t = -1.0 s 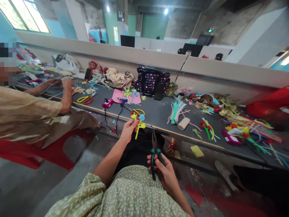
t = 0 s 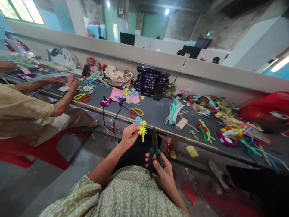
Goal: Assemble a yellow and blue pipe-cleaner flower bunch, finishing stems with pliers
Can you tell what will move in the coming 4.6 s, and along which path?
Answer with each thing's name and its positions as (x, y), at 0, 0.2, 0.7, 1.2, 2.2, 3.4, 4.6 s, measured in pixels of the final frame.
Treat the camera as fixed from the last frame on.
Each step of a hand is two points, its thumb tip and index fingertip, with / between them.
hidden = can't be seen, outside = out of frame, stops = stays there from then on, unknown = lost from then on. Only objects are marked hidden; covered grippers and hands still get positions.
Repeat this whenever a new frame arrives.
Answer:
yellow and blue pipe-cleaner flower bunch: (142, 127) (144, 129) (145, 135) (144, 134) (143, 135) (144, 145) (148, 149)
green-handled pliers: (155, 150) (157, 148) (156, 141) (153, 140) stops
left hand: (142, 131)/(142, 132) (145, 136)/(144, 135) (143, 134)/(144, 137) (142, 131)/(143, 134) (141, 133)/(141, 133) (143, 146)/(144, 147) (145, 151)/(148, 152)
right hand: (154, 160)/(153, 158) (156, 156)/(155, 155) (147, 152)/(152, 148) (144, 150)/(149, 146) (145, 148)/(149, 147) (146, 149)/(150, 145) (146, 149)/(150, 144)

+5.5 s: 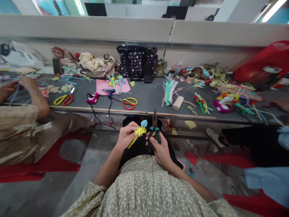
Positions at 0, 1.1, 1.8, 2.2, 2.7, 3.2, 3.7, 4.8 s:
yellow and blue pipe-cleaner flower bunch: (140, 131) (129, 123) (127, 119) (128, 120) (128, 121) (128, 120) stops
green-handled pliers: (155, 129) (142, 144) (141, 145) (142, 145) (142, 144) (142, 145) (143, 145) (143, 143)
left hand: (140, 133)/(141, 133) (129, 122)/(128, 120) (128, 121)/(129, 122) (129, 122)/(130, 121) (129, 122)/(130, 121) (128, 123)/(128, 123) stops
right hand: (151, 137)/(153, 136) (145, 155)/(144, 152) (146, 156)/(143, 154) (146, 156)/(144, 154) (145, 154)/(144, 154) stops

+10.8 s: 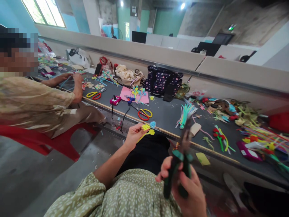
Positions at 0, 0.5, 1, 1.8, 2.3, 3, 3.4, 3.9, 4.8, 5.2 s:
green-handled pliers: (182, 156) (160, 158) (158, 159) stops
right hand: (183, 173)/(180, 170) (162, 171)/(159, 170) (161, 172)/(157, 172) (159, 171)/(156, 171) stops

